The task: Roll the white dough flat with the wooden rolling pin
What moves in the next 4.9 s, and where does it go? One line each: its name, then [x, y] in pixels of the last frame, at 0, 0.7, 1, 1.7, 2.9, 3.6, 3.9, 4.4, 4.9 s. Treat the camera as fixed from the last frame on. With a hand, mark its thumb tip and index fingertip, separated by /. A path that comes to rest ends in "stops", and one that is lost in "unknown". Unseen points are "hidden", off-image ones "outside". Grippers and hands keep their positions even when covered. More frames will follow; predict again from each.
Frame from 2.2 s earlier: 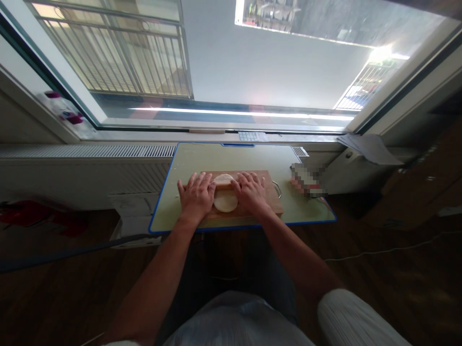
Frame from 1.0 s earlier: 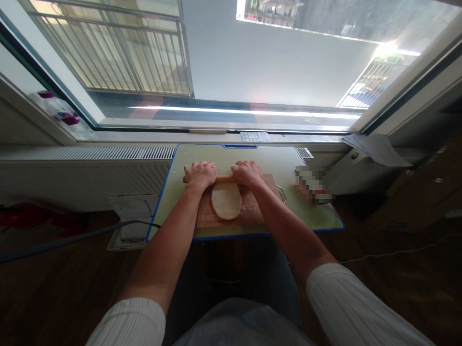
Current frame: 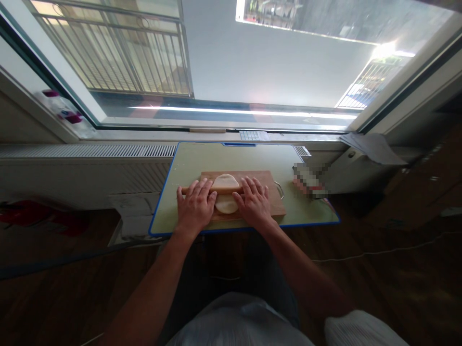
wooden rolling pin: [224, 190] [226, 198] [226, 196] [228, 207] [226, 193] [226, 195] [226, 198] [226, 204] [227, 193]
left hand: [214, 192]/[214, 181] [213, 197]/[213, 196] [209, 186]/[207, 181] [210, 207]/[211, 196] [210, 182]/[211, 179] [211, 185]/[211, 180] [213, 199]/[211, 186] [216, 216]/[210, 195] [215, 190]/[212, 178]
right hand: [236, 193]/[240, 179] [240, 194]/[242, 194] [240, 186]/[241, 185] [245, 212]/[248, 196] [241, 182]/[242, 177] [241, 185]/[239, 182] [240, 200]/[242, 187] [242, 208]/[244, 192] [237, 186]/[240, 177]

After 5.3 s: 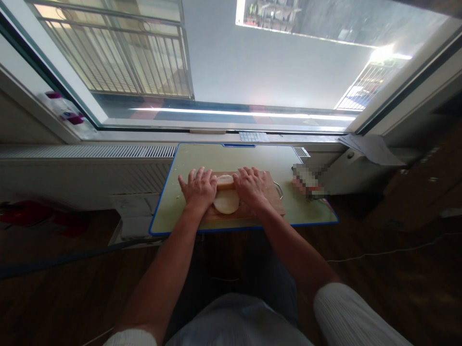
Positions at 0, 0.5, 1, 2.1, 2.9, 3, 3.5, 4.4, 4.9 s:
wooden rolling pin: [225, 186] [225, 189] [226, 196] [226, 192] [225, 183] [224, 182] [224, 181] [224, 183] [224, 189]
left hand: [214, 177]/[213, 171] [215, 182]/[215, 176] [216, 201]/[213, 187] [218, 194]/[213, 180] [217, 175]/[215, 170] [217, 174]/[216, 170] [217, 172]/[216, 169] [218, 175]/[216, 172] [218, 189]/[215, 178]
right hand: [236, 174]/[238, 170] [236, 181]/[238, 176] [239, 201]/[241, 186] [235, 195]/[242, 180] [232, 175]/[236, 174] [231, 175]/[236, 173] [230, 171]/[235, 169] [233, 175]/[236, 173] [235, 189]/[238, 178]

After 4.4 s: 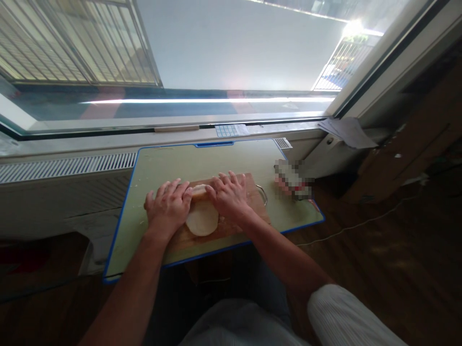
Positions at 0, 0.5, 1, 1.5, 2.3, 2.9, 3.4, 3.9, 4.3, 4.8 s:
wooden rolling pin: [199, 196] [199, 205] [199, 210] [200, 205] [200, 200] [200, 188] [200, 186] [200, 194] [200, 199] [201, 204]
left hand: [189, 190]/[188, 183] [190, 208]/[186, 192] [190, 222]/[187, 202] [185, 212]/[178, 200] [187, 200]/[186, 188] [184, 180]/[187, 179] [183, 176]/[185, 177] [184, 186]/[187, 185] [186, 196]/[184, 186] [187, 209]/[185, 194]
right hand: [207, 187]/[212, 182] [211, 204]/[215, 187] [213, 215]/[217, 193] [221, 206]/[216, 197] [213, 195]/[217, 183] [209, 177]/[213, 173] [212, 173]/[214, 171] [211, 184]/[216, 185] [214, 192]/[219, 180] [218, 205]/[223, 187]

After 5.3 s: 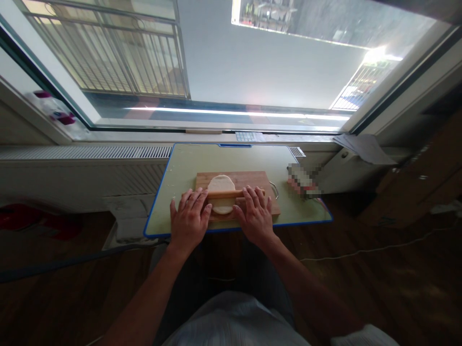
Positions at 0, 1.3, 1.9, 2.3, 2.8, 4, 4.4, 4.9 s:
wooden rolling pin: [223, 194] [225, 200] [226, 205] [225, 200] [224, 192] [224, 196] [224, 202] [224, 205]
left hand: [209, 204]/[208, 191] [208, 199]/[207, 189] [206, 214]/[206, 197] [208, 201]/[206, 187] [208, 184]/[208, 177] [209, 191]/[207, 183] [207, 202]/[208, 195] [202, 197]/[205, 190]
right hand: [237, 204]/[243, 190] [241, 201]/[245, 188] [242, 216]/[248, 198] [240, 203]/[246, 188] [236, 185]/[241, 178] [238, 195]/[242, 184] [241, 202]/[244, 195] [241, 199]/[244, 190]

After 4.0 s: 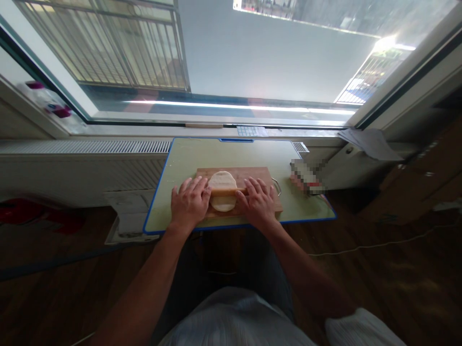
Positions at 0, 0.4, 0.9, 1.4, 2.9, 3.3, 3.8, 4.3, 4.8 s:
wooden rolling pin: [224, 192] [225, 198] [224, 201] [224, 206] [224, 205] [223, 200] [223, 196] [223, 201] [223, 204]
left hand: [209, 188]/[208, 179] [208, 199]/[208, 192] [202, 194]/[205, 186] [202, 204]/[202, 193] [201, 201]/[203, 192] [200, 191]/[202, 184] [201, 185]/[202, 181] [202, 195]/[202, 188] [201, 201]/[202, 190]
right hand: [239, 192]/[243, 180] [242, 199]/[245, 192] [243, 196]/[245, 187] [244, 207]/[247, 194] [244, 205]/[246, 193] [241, 195]/[243, 187] [240, 187]/[241, 184] [241, 196]/[243, 187] [243, 204]/[245, 192]

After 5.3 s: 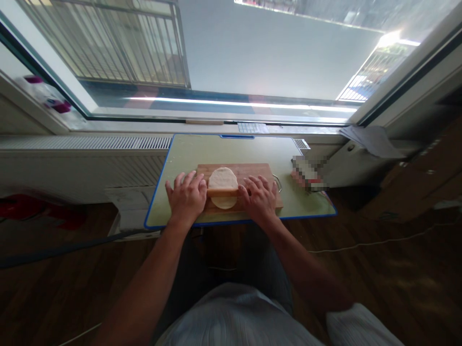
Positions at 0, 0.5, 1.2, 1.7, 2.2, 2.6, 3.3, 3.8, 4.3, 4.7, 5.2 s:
wooden rolling pin: [224, 192] [223, 188] [224, 188] [224, 191] [225, 187] [225, 183] [225, 179] [225, 185] [226, 184] [225, 180] [224, 177]
left hand: [203, 182]/[204, 176] [204, 173]/[206, 171] [205, 173]/[206, 170] [209, 185]/[207, 175] [213, 180]/[211, 171] [213, 172]/[212, 167] [213, 166]/[213, 165] [214, 177]/[213, 169] [212, 182]/[210, 170] [212, 173]/[211, 166] [212, 167]/[212, 165]
right hand: [241, 186]/[243, 181] [240, 177]/[241, 172] [240, 177]/[243, 170] [239, 191]/[243, 179] [238, 181]/[241, 176] [237, 173]/[240, 169] [238, 167]/[241, 163] [239, 178]/[242, 169] [240, 183]/[243, 174] [239, 173]/[241, 168] [238, 167]/[240, 168]

